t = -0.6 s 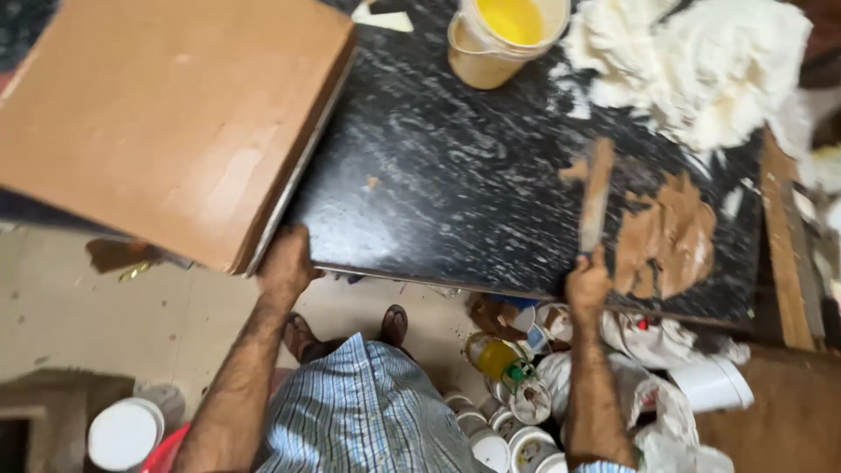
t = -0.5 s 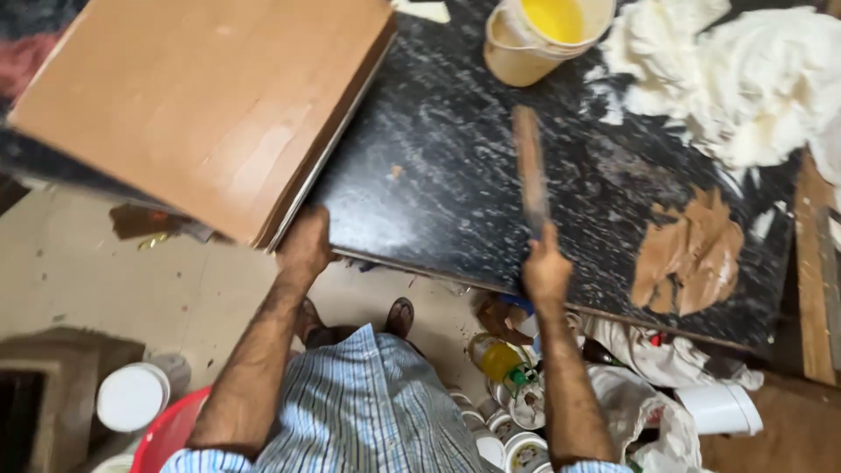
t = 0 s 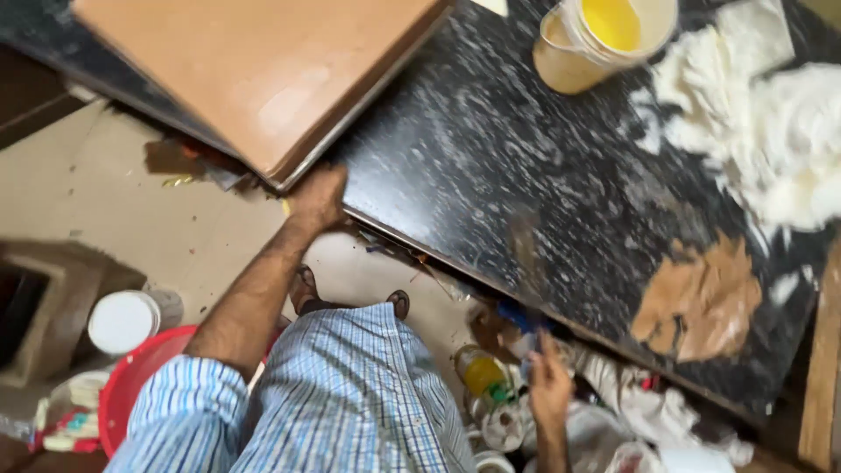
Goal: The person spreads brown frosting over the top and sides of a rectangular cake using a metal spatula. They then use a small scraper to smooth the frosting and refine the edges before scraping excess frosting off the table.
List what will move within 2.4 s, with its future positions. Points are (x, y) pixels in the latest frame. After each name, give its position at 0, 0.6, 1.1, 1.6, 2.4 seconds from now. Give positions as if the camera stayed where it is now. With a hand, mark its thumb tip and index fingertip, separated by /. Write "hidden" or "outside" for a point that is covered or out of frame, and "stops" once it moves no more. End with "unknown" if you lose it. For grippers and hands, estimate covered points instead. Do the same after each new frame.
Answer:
rectangular brown frosted cake: (269, 46) (270, 26) (324, 67) outside outside
metal spatula with blue handle: (532, 292) (600, 250) stops
red cloth: outside outside outside outside (243, 244)
left hand: (348, 223)/(341, 182) (265, 187)/(248, 154) (207, 85)/(190, 49) (151, 46)/outside (264, 252)/(228, 200)
right hand: (535, 353)/(544, 330) (433, 234)/(435, 214) (419, 210)/(412, 200) (339, 136)/(339, 117) (286, 224)/(273, 223)

